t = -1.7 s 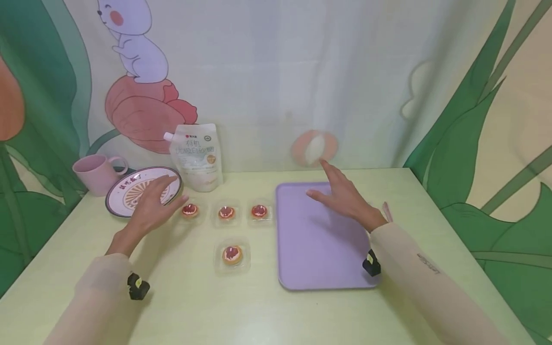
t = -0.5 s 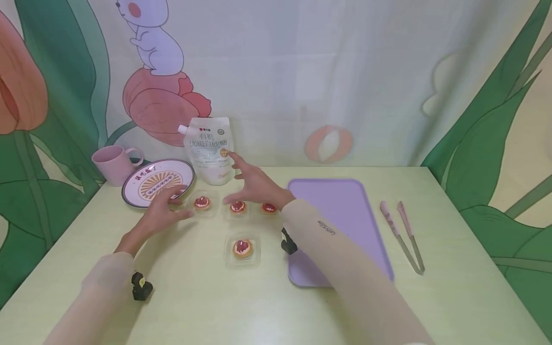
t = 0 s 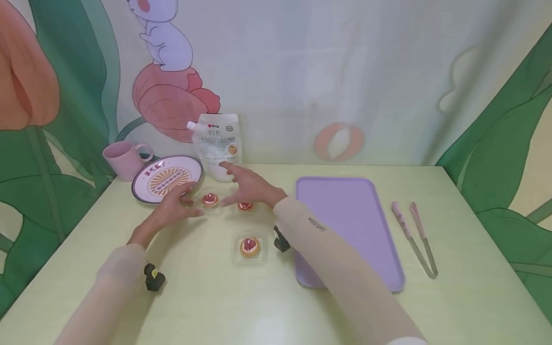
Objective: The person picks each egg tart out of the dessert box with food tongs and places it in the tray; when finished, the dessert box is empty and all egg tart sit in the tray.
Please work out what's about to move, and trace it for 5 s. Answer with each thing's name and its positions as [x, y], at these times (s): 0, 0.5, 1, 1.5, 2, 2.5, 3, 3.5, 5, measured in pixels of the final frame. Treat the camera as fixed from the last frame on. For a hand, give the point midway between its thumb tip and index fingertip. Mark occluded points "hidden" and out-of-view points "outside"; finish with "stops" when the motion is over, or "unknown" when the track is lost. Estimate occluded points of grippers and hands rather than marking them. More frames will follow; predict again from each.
right hand: [224, 183] [218, 193] [218, 194] [219, 193] [220, 194] [216, 197] [215, 198] [212, 199] [211, 191]

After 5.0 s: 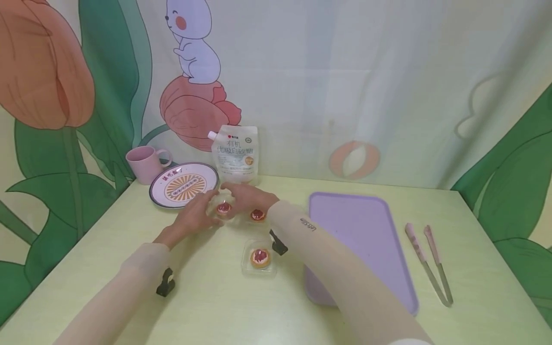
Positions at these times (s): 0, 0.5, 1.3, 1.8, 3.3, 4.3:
clear plastic dessert box lid: [224, 204] [222, 191] [218, 188] [220, 188] [196, 210] [184, 233]
left hand: [224, 203] [218, 190] [214, 179] [216, 178] [193, 202] [184, 222]
right hand: [226, 199] [225, 186] [228, 183] [233, 177] [212, 203] [199, 225]

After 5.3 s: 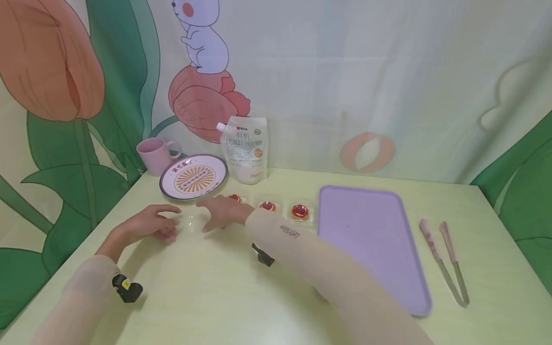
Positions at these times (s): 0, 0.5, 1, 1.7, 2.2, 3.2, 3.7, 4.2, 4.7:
clear plastic dessert box lid: [268, 205] [268, 205] [268, 205] [268, 205] [268, 205] [267, 207] [267, 207] [268, 200] [266, 182]
left hand: [188, 214] [173, 205] [193, 192] [254, 199] [265, 205] [268, 203] [267, 203] [264, 199] [263, 178]
right hand: [206, 213] [217, 192] [258, 170] [281, 185] [275, 200] [272, 202] [270, 200] [270, 193] [274, 178]

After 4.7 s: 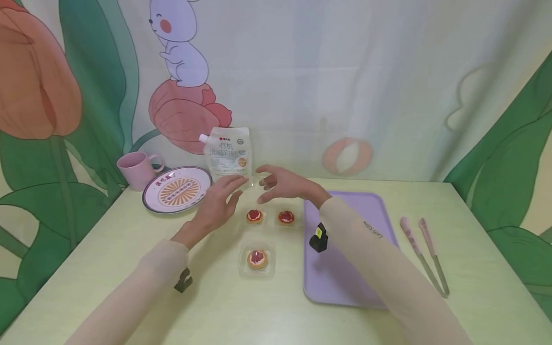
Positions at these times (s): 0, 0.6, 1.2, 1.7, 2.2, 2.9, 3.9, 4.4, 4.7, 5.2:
clear plastic dessert box lid: [250, 190] [256, 187] [254, 184] [258, 177] [266, 179] [266, 186] stops
left hand: [248, 185] [250, 175] [245, 172] [249, 168] [257, 177] [257, 183] [252, 183] [270, 196] [282, 208] [285, 215]
right hand: [258, 185] [265, 180] [264, 175] [270, 172] [275, 176] [276, 185] [284, 182] [292, 186] [297, 197] [293, 212]

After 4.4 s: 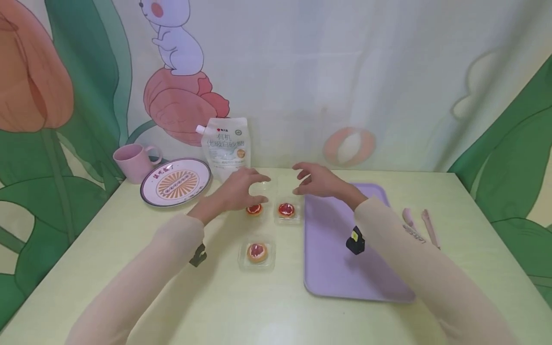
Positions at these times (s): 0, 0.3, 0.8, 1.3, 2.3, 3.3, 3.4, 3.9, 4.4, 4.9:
left hand: [270, 189] [282, 202] [285, 208] stops
right hand: [292, 179] [297, 190] [293, 205] [290, 207] [290, 205] [288, 201] stops

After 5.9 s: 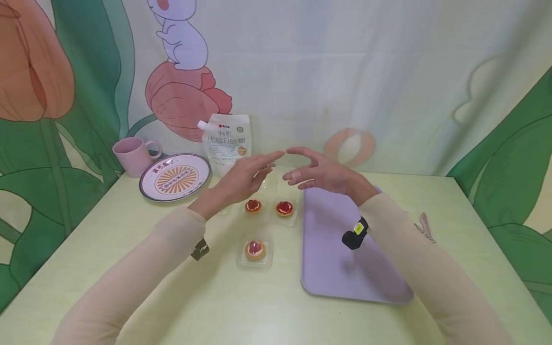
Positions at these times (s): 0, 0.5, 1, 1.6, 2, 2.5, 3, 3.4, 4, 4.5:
clear plastic dessert box lid: [280, 172] [280, 165] [275, 165] [255, 168] [267, 164] [288, 167] [296, 172] [291, 177] [290, 179] [290, 183]
left hand: [278, 164] [276, 155] [268, 153] [249, 155] [258, 153] [277, 163] [285, 169] [281, 173] stops
right hand: [290, 164] [293, 155] [288, 153] [270, 159] [282, 157] [299, 161] [305, 167] [300, 171] [301, 176] [301, 177]

